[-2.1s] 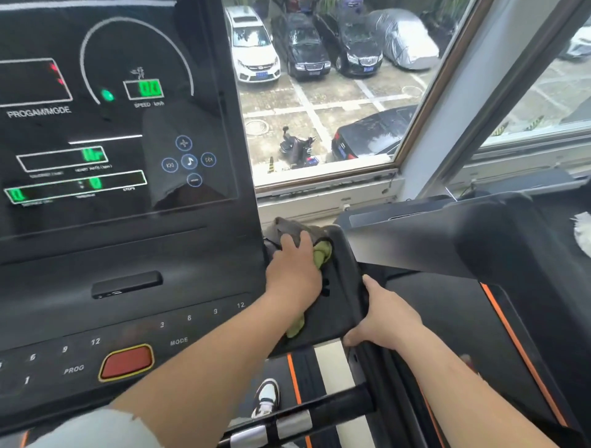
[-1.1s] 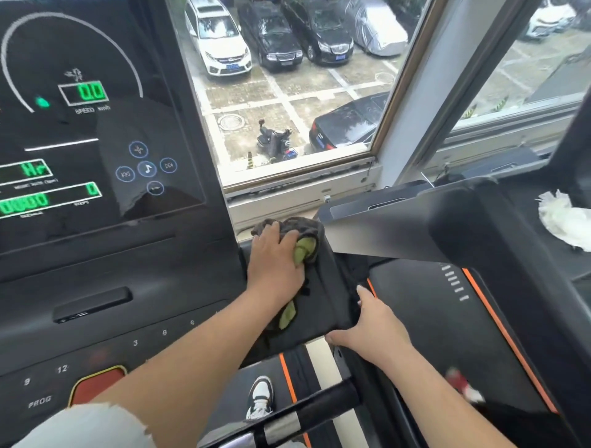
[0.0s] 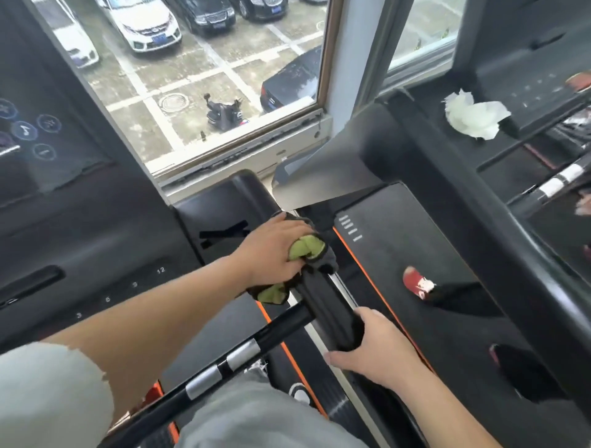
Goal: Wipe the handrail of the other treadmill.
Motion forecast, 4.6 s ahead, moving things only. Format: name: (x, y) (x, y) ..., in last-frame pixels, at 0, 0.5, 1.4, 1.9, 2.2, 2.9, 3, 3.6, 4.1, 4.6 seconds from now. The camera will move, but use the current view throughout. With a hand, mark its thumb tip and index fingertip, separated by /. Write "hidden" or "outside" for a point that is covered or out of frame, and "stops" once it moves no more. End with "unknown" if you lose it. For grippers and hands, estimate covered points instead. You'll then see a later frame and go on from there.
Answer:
gray and green rag: (305, 251) (319, 247) (316, 287) (281, 269) (294, 265) (218, 216) (218, 214) (233, 226) (326, 320) (289, 261)
left hand: (297, 259)/(315, 237) (324, 267)/(326, 262) (310, 351)/(310, 297) (257, 314)/(269, 296) (250, 309)/(263, 301) (183, 268)/(193, 261) (183, 266)/(195, 258) (203, 268)/(215, 261) (261, 328)/(273, 325) (227, 339)/(241, 337)
right hand: (323, 357)/(345, 321) (344, 385)/(367, 352) (306, 307)/(332, 268) (272, 240)/(297, 227) (291, 301)/(306, 263) (205, 262)/(201, 235) (201, 258)/(190, 230) (240, 273)/(232, 248) (332, 348)/(335, 321) (279, 324)/(275, 310)

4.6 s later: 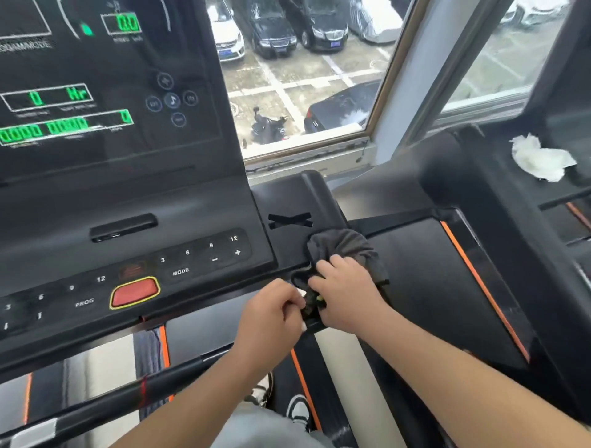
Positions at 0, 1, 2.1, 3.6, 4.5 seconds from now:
gray and green rag: (346, 254) (376, 313) (435, 400) outside outside
left hand: (287, 307)/(301, 308) (320, 351)/(337, 360) outside/(455, 415) outside outside
right hand: (328, 309)/(325, 296) (380, 326)/(389, 309) (456, 416)/(440, 376) outside outside

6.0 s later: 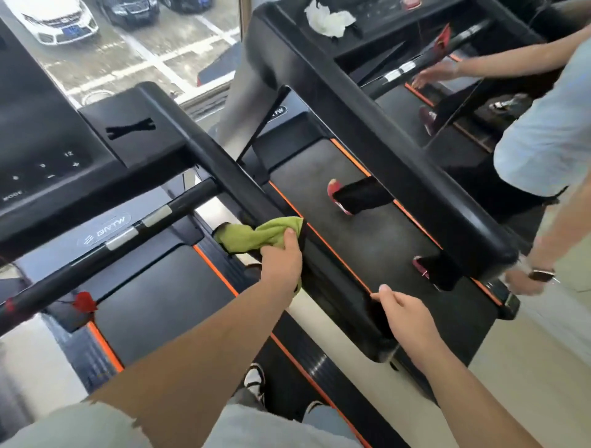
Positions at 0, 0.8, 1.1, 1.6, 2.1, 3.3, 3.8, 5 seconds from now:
gray and green rag: (263, 240) (386, 365) (326, 266) (356, 273) (345, 271) (259, 231) (261, 221) (291, 255)
left hand: (286, 227)/(270, 247) (394, 313)/(373, 318) (387, 317)/(367, 302) (403, 311)/(382, 306) (408, 303)/(384, 295) (232, 255)/(244, 244) (227, 214)/(235, 205) (245, 263)/(256, 257)
right hand: (383, 287)/(368, 301) (415, 313)/(403, 325) (405, 293)/(395, 304) (421, 310)/(410, 316) (454, 353)/(443, 355) (242, 222)/(271, 187) (255, 231)/(272, 188) (294, 241)/(311, 230)

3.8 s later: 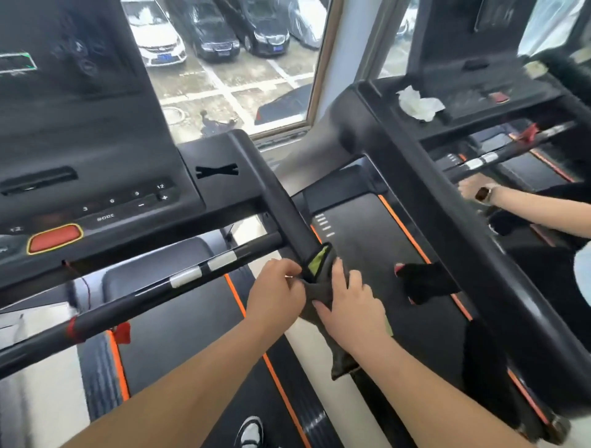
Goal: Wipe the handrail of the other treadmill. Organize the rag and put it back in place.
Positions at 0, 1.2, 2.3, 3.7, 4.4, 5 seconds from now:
gray and green rag: (325, 291) (349, 335) outside hidden hidden hidden
left hand: (294, 278)/(304, 271) (301, 333)/(313, 329) outside unknown
right hand: (315, 299)/(341, 258) (355, 320)/(371, 308) outside unknown

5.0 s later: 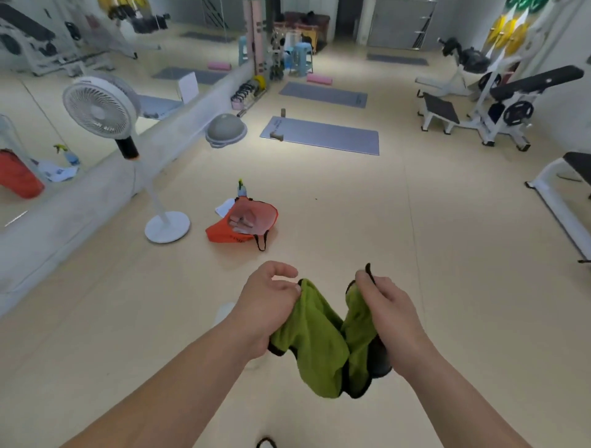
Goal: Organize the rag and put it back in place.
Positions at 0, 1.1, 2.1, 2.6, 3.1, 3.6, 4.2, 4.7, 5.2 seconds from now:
gray and green rag: (331, 342) (322, 182) (287, 218) (239, 244) (234, 285) (236, 300) (236, 302) (240, 292) (241, 309)
left hand: (295, 290)/(301, 275) (321, 127)/(322, 147) (285, 179)/(285, 178) (199, 244)/(208, 241) (207, 285)/(215, 280) (208, 292)/(214, 287) (215, 285)/(221, 283) (223, 287)/(227, 287) (229, 290)/(231, 291)
right hand: (357, 270)/(356, 298) (326, 133)/(308, 145) (300, 223)/(292, 220) (261, 233)/(264, 235) (254, 269)/(251, 267) (262, 293)/(260, 294) (264, 297)/(258, 303) (263, 275)/(262, 276) (231, 289)/(226, 297)

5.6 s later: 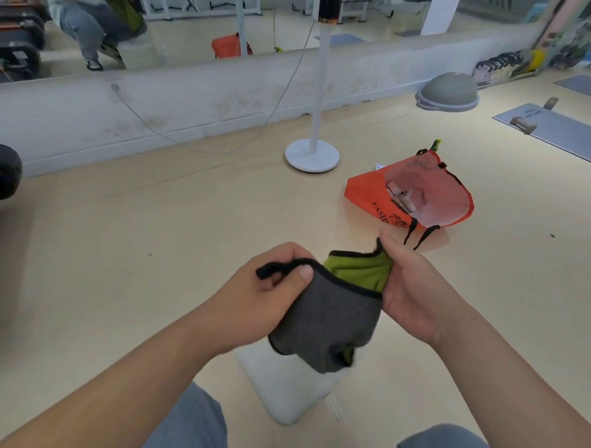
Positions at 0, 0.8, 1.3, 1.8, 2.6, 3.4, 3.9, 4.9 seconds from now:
gray and green rag: (331, 307) (344, 328) (332, 324) (314, 299) (328, 318) (303, 343) (306, 343) (290, 352)
left hand: (307, 267)/(316, 278) (334, 334)/(343, 338) (308, 278)/(322, 286) (330, 249)/(319, 255) (264, 285)/(269, 294) (220, 296)/(213, 293) (225, 296)/(217, 294) (218, 345)/(241, 348)
right hand: (374, 234)/(345, 249) (378, 265)/(370, 279) (399, 272)/(385, 277) (315, 340)/(327, 311) (381, 297)/(396, 310) (377, 312)/(384, 309) (389, 357)/(405, 354) (355, 358)/(351, 358)

